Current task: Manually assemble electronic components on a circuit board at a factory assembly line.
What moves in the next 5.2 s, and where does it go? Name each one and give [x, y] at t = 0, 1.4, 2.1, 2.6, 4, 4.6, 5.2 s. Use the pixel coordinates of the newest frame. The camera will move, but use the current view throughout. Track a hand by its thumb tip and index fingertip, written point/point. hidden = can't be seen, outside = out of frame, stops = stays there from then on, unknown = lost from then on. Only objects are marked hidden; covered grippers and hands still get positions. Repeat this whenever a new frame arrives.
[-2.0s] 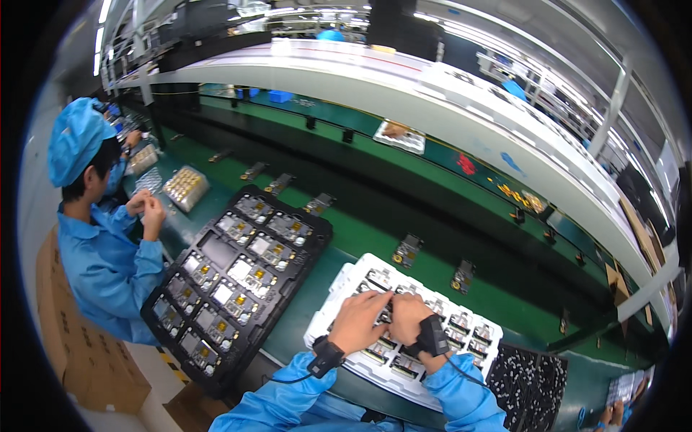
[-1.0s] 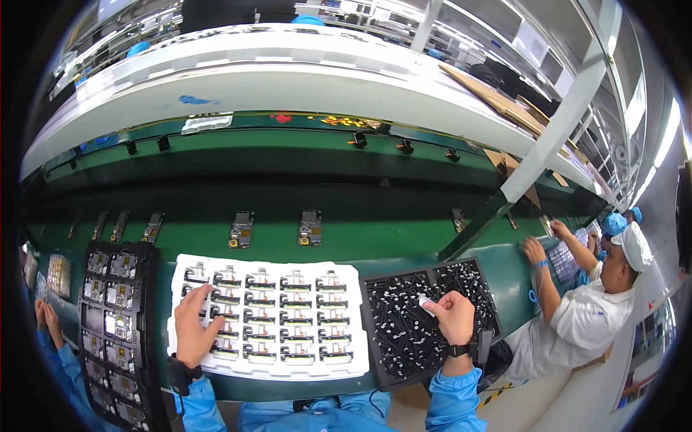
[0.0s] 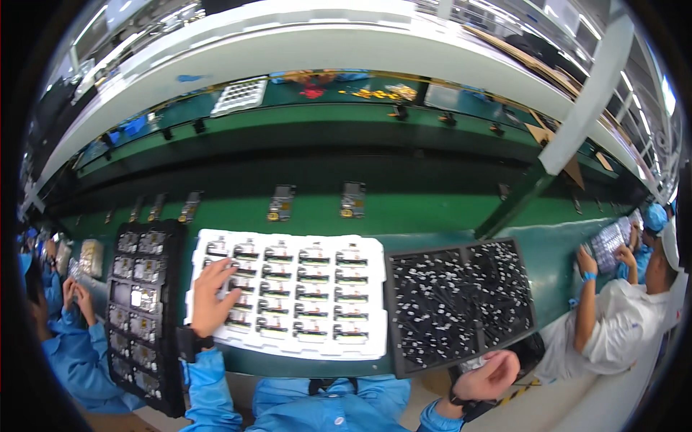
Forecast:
left hand: [235, 295]/[231, 271] [214, 279]/[214, 260] [211, 266]/[213, 245] [215, 263]/[218, 241] [222, 253]/[224, 236] [224, 252]/[226, 235] [218, 254]/[225, 240]
right hand: [493, 359]/[503, 356] [237, 250]/[239, 248] [224, 260]/[225, 254] [229, 258]/[231, 249] [241, 257]/[236, 243] [236, 251]/[236, 246] [231, 255]/[232, 247]

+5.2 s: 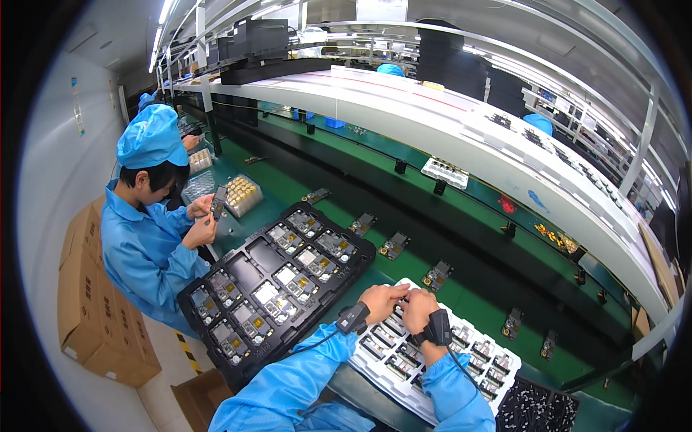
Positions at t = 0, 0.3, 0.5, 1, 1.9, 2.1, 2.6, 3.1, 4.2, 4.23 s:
left hand: [397, 298]/[410, 292] [399, 299]/[412, 292] [397, 299]/[410, 291] [403, 303]/[411, 290] [392, 293]/[397, 285] [381, 286]/[384, 277] [400, 299]/[403, 289] [401, 299]/[402, 289] [392, 321]/[399, 312] [393, 321]/[399, 312]
right hand: [405, 305]/[409, 300] [407, 304]/[412, 302] [407, 304]/[412, 302] [431, 326]/[436, 317] [547, 427]/[548, 429] outside outside outside [403, 411]/[406, 402] [398, 406]/[402, 396]

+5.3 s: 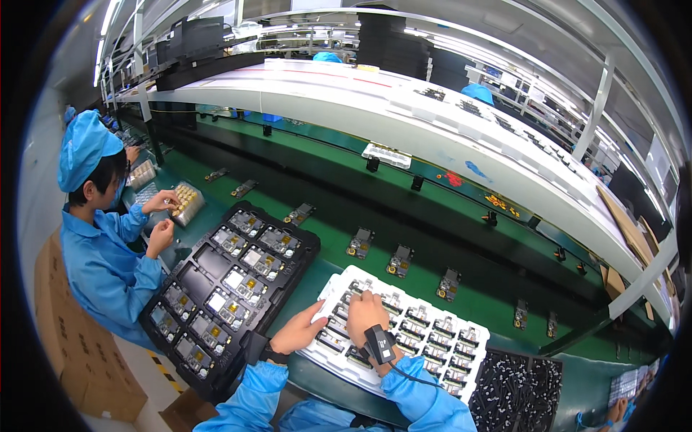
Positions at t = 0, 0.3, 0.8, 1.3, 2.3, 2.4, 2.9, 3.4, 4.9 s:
white plastic tray of electronic modules: [397, 335] [397, 335] [397, 335] [397, 335] [397, 335] [397, 335] [397, 335] [397, 335] [431, 362]
left hand: [327, 321]/[324, 302] [323, 321]/[324, 304] [316, 315]/[320, 293] [311, 311]/[313, 289] outside/[446, 414] outside/[447, 415] outside/[469, 422] [371, 384]/[377, 362] [337, 344]/[339, 327]
right hand: [355, 312]/[354, 306] [375, 337]/[379, 322] outside/[438, 426] outside outside outside outside outside [442, 407]/[447, 398]

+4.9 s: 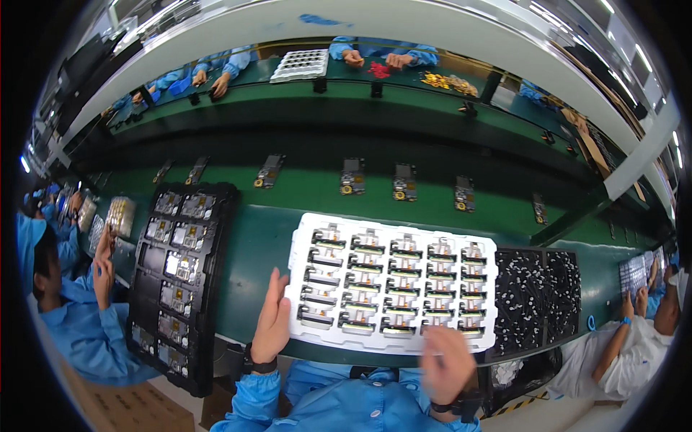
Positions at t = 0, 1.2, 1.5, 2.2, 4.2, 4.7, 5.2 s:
white plastic tray of electronic modules: [398, 287] [385, 282] stops
left hand: [284, 298]/[284, 276] [298, 311]/[312, 291] [300, 324]/[310, 304] [300, 325]/[309, 311] [305, 310]/[312, 285] [305, 309]/[313, 292] [305, 309]/[311, 290]
right hand: [424, 344]/[426, 332] [332, 330]/[324, 314] [331, 334]/[323, 316] [320, 332]/[319, 326] [327, 312]/[325, 301] [326, 312]/[327, 307] [326, 307]/[327, 300]

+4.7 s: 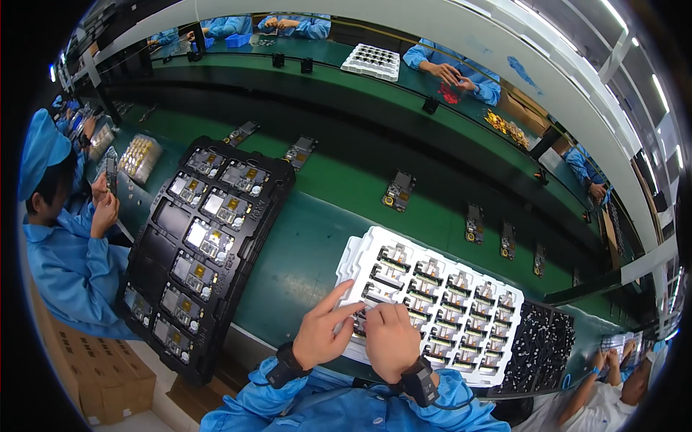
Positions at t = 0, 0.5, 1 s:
right hand: [365, 326]/[369, 321] [368, 322]/[370, 314] [467, 340]/[474, 331]

